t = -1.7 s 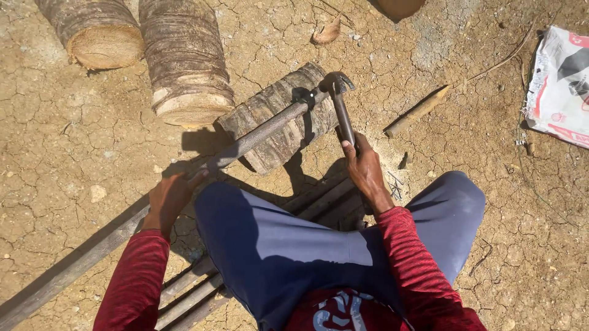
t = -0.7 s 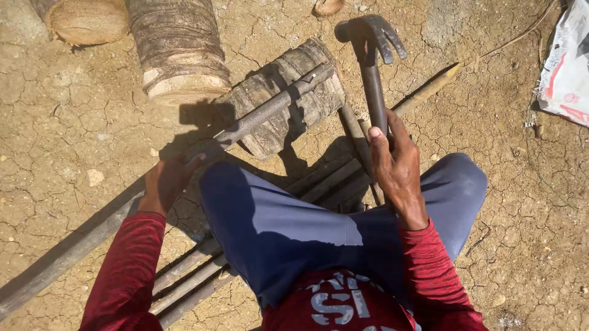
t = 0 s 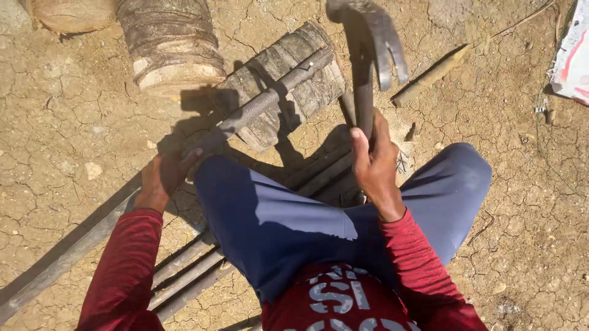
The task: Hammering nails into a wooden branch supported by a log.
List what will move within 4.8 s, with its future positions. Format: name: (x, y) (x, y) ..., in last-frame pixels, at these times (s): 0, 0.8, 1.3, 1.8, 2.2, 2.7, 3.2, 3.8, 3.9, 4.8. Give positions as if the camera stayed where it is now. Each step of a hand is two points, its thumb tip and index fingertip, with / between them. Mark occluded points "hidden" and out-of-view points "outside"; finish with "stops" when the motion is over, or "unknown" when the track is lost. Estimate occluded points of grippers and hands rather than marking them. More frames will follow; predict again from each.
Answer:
claw hammer: (364, 78) (357, 78) (360, 80) (333, 96) (441, 59) (338, 80) (336, 99) (337, 97) (332, 98) (330, 101)
long wooden branch: (179, 161) (173, 162) (171, 163) (166, 163) (169, 167) (170, 172) (154, 173) (137, 173) (133, 174) (124, 200)
left hand: (199, 151)/(186, 162) (195, 150)/(183, 152) (198, 149)/(182, 156) (196, 149)/(183, 149) (193, 153)/(181, 156) (191, 158)/(179, 161) (200, 144)/(187, 149) (186, 149)/(172, 158) (184, 153)/(163, 152) (158, 178)/(163, 167)
right hand: (356, 127)/(367, 105) (360, 124)/(368, 106) (361, 118)/(369, 102) (339, 130)/(347, 111) (394, 130)/(409, 93) (344, 108)/(349, 100) (333, 119)/(343, 125) (334, 119)/(346, 116) (331, 121)/(341, 120) (328, 129)/(339, 122)

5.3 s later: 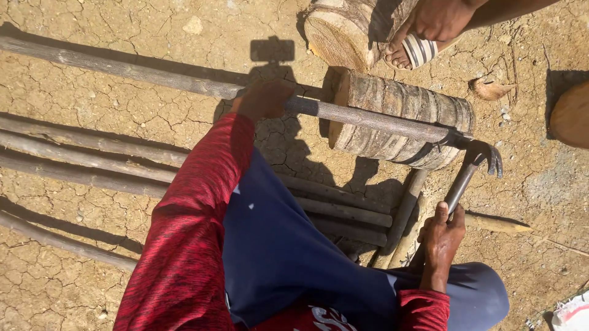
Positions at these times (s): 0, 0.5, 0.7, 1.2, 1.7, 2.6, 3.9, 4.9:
claw hammer: (459, 186) (490, 222) (485, 241) (515, 226) (501, 228) hidden (329, 172) (366, 205)
long wooden branch: (239, 94) (237, 98) (241, 96) (260, 96) (224, 90) (222, 92) (247, 90) (237, 85)
left hand: (279, 106)/(284, 102) (282, 104)/(289, 99) (265, 105)/(269, 103) (264, 108)/(261, 88) (215, 109)/(213, 93) (248, 100)/(242, 82) (270, 94)/(273, 76) (260, 95)/(260, 77)
right hand: (442, 200)/(441, 204) (482, 235)/(469, 219) (487, 239)/(475, 234) (503, 218)/(503, 221) (493, 216)/(491, 225) (485, 260)/(498, 259) (319, 194)/(318, 183) (361, 204)/(359, 196)

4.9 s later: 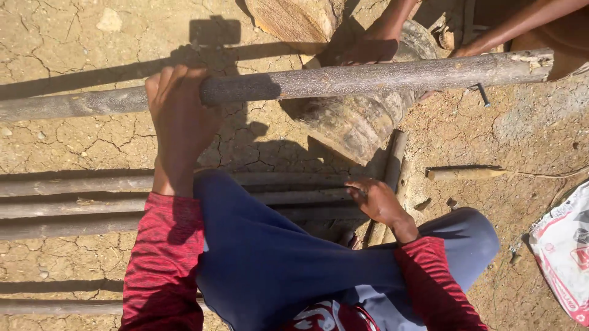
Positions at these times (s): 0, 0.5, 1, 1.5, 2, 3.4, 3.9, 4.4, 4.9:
claw hammer: (354, 191) (392, 187) (434, 182) (481, 176) (486, 253) outside (580, 181) (572, 178) (558, 178)
long wooden branch: (179, 95) (200, 88) (205, 84) (250, 98) (274, 98) hidden (228, 81) (217, 85) (208, 88)
left hand: (212, 100)/(207, 79) (225, 92)/(226, 72) (227, 92)/(226, 72) (285, 104)/(286, 74) (297, 121)/(294, 91) unknown
right hand: (350, 192)/(346, 183) (323, 182)/(320, 175) (365, 163)/(360, 165) (500, 173)/(491, 171) (522, 231)/(519, 226) (580, 273)/(567, 288) (529, 218)/(509, 226) (525, 215)/(505, 219) (509, 199)/(510, 197)

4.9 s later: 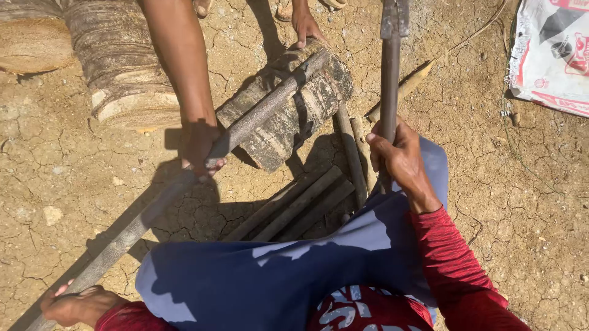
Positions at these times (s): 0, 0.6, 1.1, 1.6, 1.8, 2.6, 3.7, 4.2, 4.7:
claw hammer: (389, 87) (341, 97) (331, 113) (338, 103) (481, 60) (343, 106) (354, 102) (554, 290) (535, 255)
long wooden branch: (147, 216) (153, 221) (156, 228) (158, 225) (154, 223) (161, 210) (169, 213) (181, 221) (192, 207)
left hand: (49, 293)/(56, 295) (55, 298)/(57, 302) (55, 303)/(59, 303) (52, 299)/(58, 299) (50, 302)/(56, 303) (62, 296)/(67, 297) (78, 275)/(86, 279) (215, 191)/(200, 184) (216, 195)/(198, 197)
right hand: (372, 132)/(378, 127) (352, 134)/(359, 117) (349, 141)/(355, 122) (351, 136)/(356, 122) (429, 113)/(432, 74) (367, 138)/(377, 122) (360, 133)/(367, 121) (574, 205)/(552, 184) (581, 226)/(559, 231)

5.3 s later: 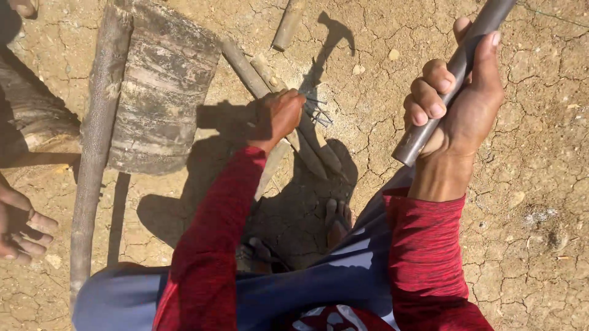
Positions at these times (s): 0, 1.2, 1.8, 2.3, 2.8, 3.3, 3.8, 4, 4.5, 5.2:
claw hammer: (465, 60) (390, 60) (212, 150) (83, 207) (82, 198) (92, 193) (36, 215) (54, 201) (136, 160) (82, 198)
long wooden branch: (83, 239) (83, 239) (83, 239) (83, 239) (83, 239) (83, 239) (83, 239) (83, 239) (93, 258) (101, 256)
metal nail: hidden hidden (106, 139) (118, 123) (112, 131) (114, 135) (104, 137) (107, 130) (124, 132) (124, 132)
left hand: (297, 104)/(297, 106) (25, 184)/(34, 178) (88, 155)/(90, 146) (109, 156)/(100, 141) (97, 153)/(91, 149) (96, 164)/(90, 153) (81, 159)/(81, 153) (93, 151)/(88, 145) (100, 191)/(105, 185) (98, 230)/(109, 232)
right hand: (506, 42)/(462, 37) (423, 31)/(392, 42) (243, 215)/(241, 190) (132, 244)/(118, 210) (127, 235)/(113, 195) (135, 224)/(125, 191) (91, 255)/(76, 217) (103, 244)/(92, 201) (172, 190)/(169, 159) (133, 228)/(122, 193)

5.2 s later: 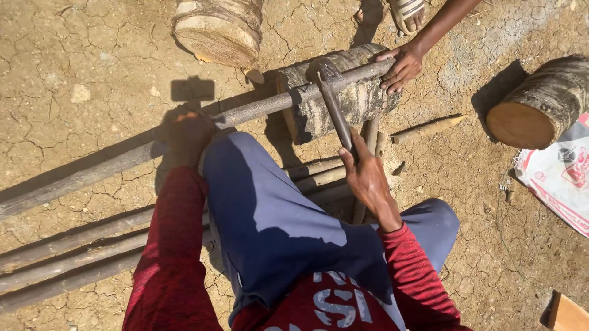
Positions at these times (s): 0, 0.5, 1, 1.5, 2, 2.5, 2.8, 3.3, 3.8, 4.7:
claw hammer: (333, 109) (344, 128) (351, 130) (350, 119) (341, 126) (332, 126) (489, 178) (413, 93) (396, 163) (514, 225)
long wooden branch: (184, 136) (189, 155) (188, 156) (180, 143) (179, 153) (175, 157) (172, 137) (173, 138) (188, 138) (395, 125)
left hand: (208, 119)/(201, 127) (207, 107)/(202, 120) (205, 108)/(202, 122) (201, 110)/(197, 119) (198, 111)/(194, 123) (197, 112)/(194, 124) (200, 117)/(198, 135) (203, 125)/(203, 127) (189, 117)/(187, 137) (383, 183)/(389, 183)
right hand: (342, 151)/(351, 129) (349, 167)/(359, 143) (354, 170)/(366, 148) (351, 154)/(361, 132) (344, 162)/(354, 142) (342, 162)/(352, 143) (476, 189)/(523, 159) (364, 147)/(387, 120) (397, 189)/(391, 177) (518, 239)/(511, 223)

